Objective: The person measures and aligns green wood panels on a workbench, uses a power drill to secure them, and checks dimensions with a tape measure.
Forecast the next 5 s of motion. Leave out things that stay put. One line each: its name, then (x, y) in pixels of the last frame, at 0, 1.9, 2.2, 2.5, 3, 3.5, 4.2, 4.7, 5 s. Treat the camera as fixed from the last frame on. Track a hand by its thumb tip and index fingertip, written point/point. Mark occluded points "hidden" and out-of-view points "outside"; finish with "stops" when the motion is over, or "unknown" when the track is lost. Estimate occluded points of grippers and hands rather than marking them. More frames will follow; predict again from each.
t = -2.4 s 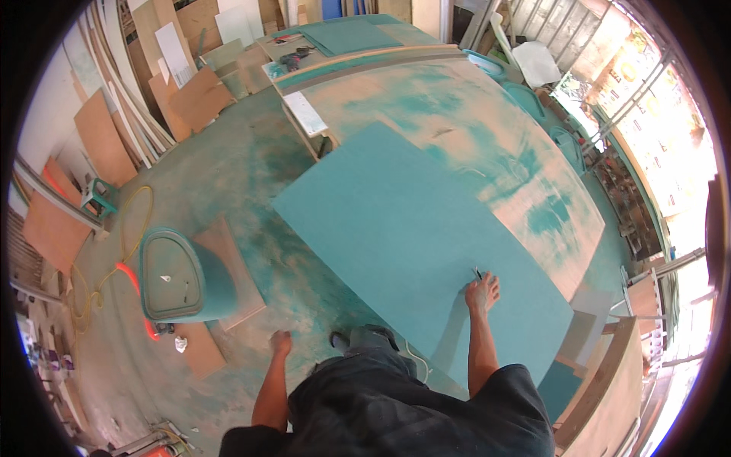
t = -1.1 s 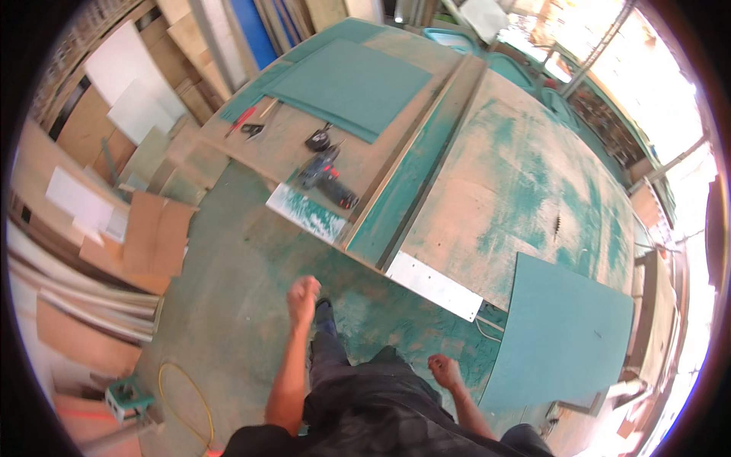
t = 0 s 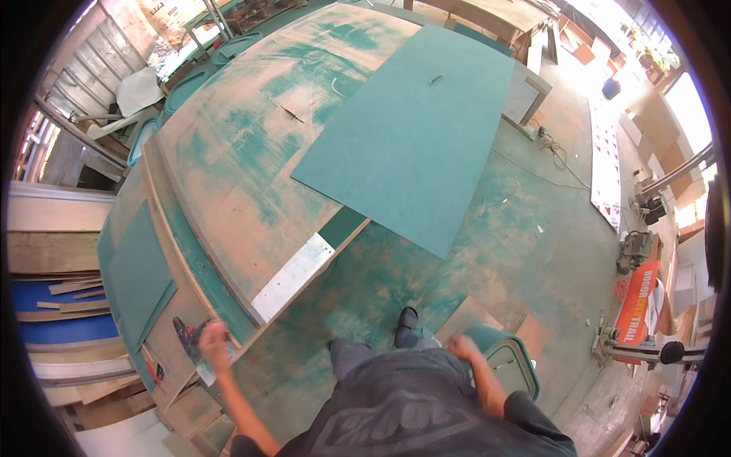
black tape measure: (206, 330) (412, 120) stops
left hand: (216, 327)/(220, 327) (336, 229)/(333, 234) (338, 230)/(334, 233) (340, 228)/(336, 232) (340, 230)/(337, 234) (340, 227)/(338, 232) (341, 230)/(339, 235) stops
right hand: (443, 344)/(446, 342) (414, 115)/(413, 118) stops

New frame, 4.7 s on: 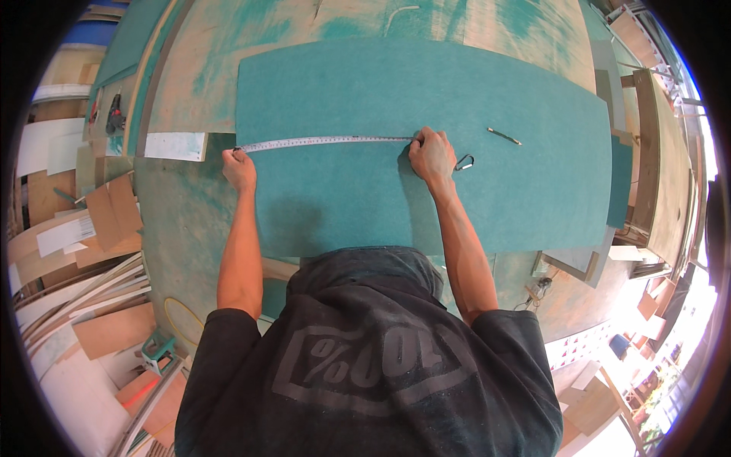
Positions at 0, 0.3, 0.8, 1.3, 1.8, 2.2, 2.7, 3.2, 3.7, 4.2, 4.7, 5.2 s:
black tape measure: (417, 141) (416, 141) (415, 140) (415, 140) (415, 140) (415, 140) (415, 140) (414, 140) (415, 140) (415, 139) (413, 141) (384, 187)
right hand: (418, 143)/(419, 140) (417, 143)/(421, 140) (416, 143)/(421, 139) (416, 143)/(421, 138) (415, 144)/(421, 139) (414, 144)/(421, 140) (414, 144)/(421, 140) (415, 144)/(421, 140) (416, 143)/(420, 139) (418, 144)/(421, 139) (421, 143)/(423, 141) (399, 163)/(402, 159)

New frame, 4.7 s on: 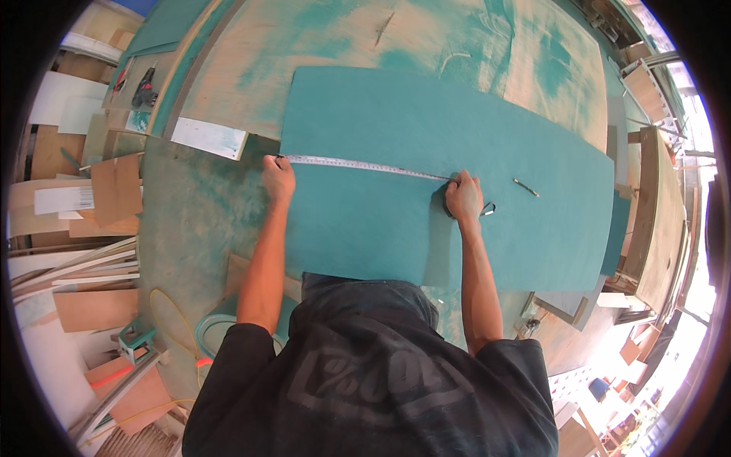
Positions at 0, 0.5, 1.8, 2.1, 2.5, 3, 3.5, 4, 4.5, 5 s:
black tape measure: (453, 182) (419, 221) (386, 174) stops
black and red cordless drill: (144, 90) (144, 90) (144, 90) (145, 84) (136, 83) (145, 62) (172, 44) (173, 42) (171, 41) (165, 39)
left hand: (282, 155)/(278, 160) (290, 157)/(281, 158) (186, 201)/(189, 208) (176, 173)/(176, 177) (131, 127)/(133, 135) (192, 61)/(193, 57) stops
right hand: (456, 184)/(458, 182) (436, 199)/(438, 196) (238, 71)/(252, 57) (156, 97)/(164, 69) (144, 98)/(155, 68) (152, 74)/(160, 69) (178, 56)/(187, 54) (180, 55)/(190, 51) (178, 54)/(190, 49) (172, 52)/(183, 45)

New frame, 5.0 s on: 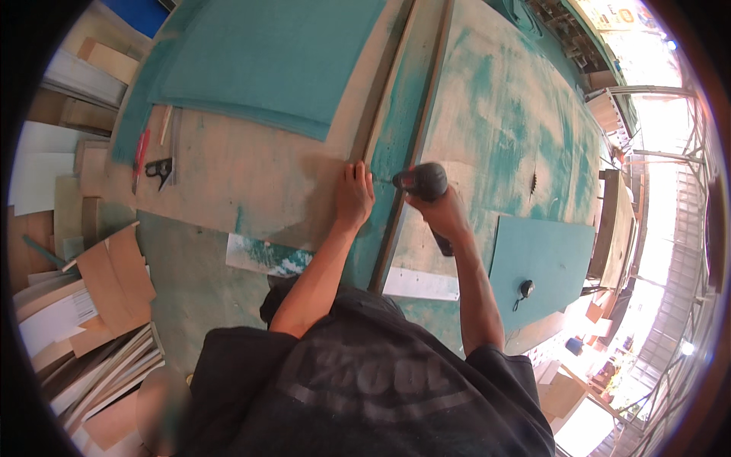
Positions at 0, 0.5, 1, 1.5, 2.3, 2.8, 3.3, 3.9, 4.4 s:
black and red cordless drill: (424, 186) (468, 54) (448, 33) (443, 30) (447, 25) (464, 245) (500, 335) (498, 271) (342, 194)
left hand: (369, 174)/(361, 164) (367, 178)/(359, 167) (366, 181)/(357, 168) (365, 181)/(356, 168) (366, 181)/(356, 169) (362, 182)/(351, 169) (412, 193)/(403, 178) (417, 194)/(412, 181) (429, 198)/(423, 186)
right hand: (412, 199)/(416, 185) (451, 58)/(457, 66) (436, 36)/(444, 42) (431, 35)/(442, 41) (433, 31)/(443, 39) (462, 247)/(460, 241) (502, 337)/(497, 331) (489, 284)/(504, 263) (354, 218)/(336, 191)

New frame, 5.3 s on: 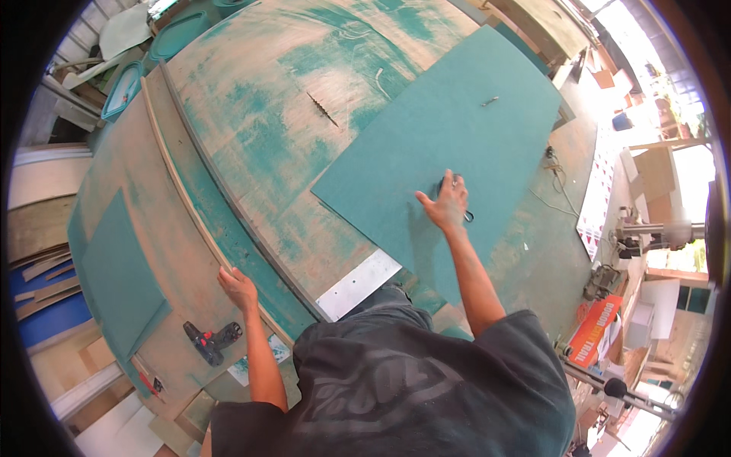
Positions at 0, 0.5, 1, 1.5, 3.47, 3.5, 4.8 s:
black tape measure: (444, 186) (357, 191) (354, 114) (358, 97) (350, 107) stops
left hand: (235, 267)/(223, 266) (314, 190)/(312, 185) (259, 185)/(257, 183) (234, 197)/(233, 194) (207, 252)/(205, 263) stops
right hand: (420, 195)/(442, 174) (361, 196)/(349, 179) (357, 130)/(344, 119) (361, 104)/(355, 103) (351, 109)/(348, 111) stops

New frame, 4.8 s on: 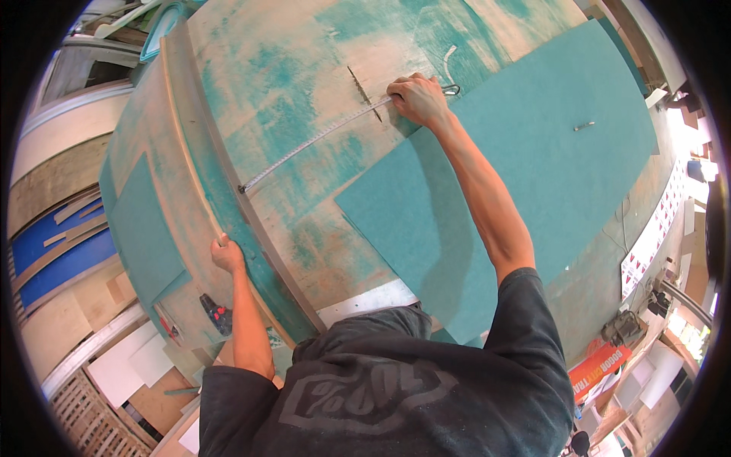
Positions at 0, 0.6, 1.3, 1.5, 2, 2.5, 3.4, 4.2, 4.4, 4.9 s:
black tape measure: (399, 96) (529, 175) (537, 180) (534, 175) (538, 170) (538, 170) (529, 173) (530, 173) (535, 174) (550, 173)
left hand: (223, 234)/(219, 242) (222, 231)/(216, 239) (391, 286)/(376, 301) (399, 280)/(392, 293) (399, 278)/(394, 291) (397, 276)/(392, 288) (392, 281)/(389, 295) (392, 281)/(390, 294) (394, 281)/(392, 294) (407, 277)/(400, 292)
right hand: (397, 96)/(393, 94) (527, 180)/(522, 179) (538, 183)/(534, 186) (538, 182)/(533, 182) (539, 176)/(534, 177) (540, 177)/(534, 175) (541, 180)/(539, 182) (542, 179)/(539, 181) (542, 181)/(539, 183) (546, 182)/(542, 177)

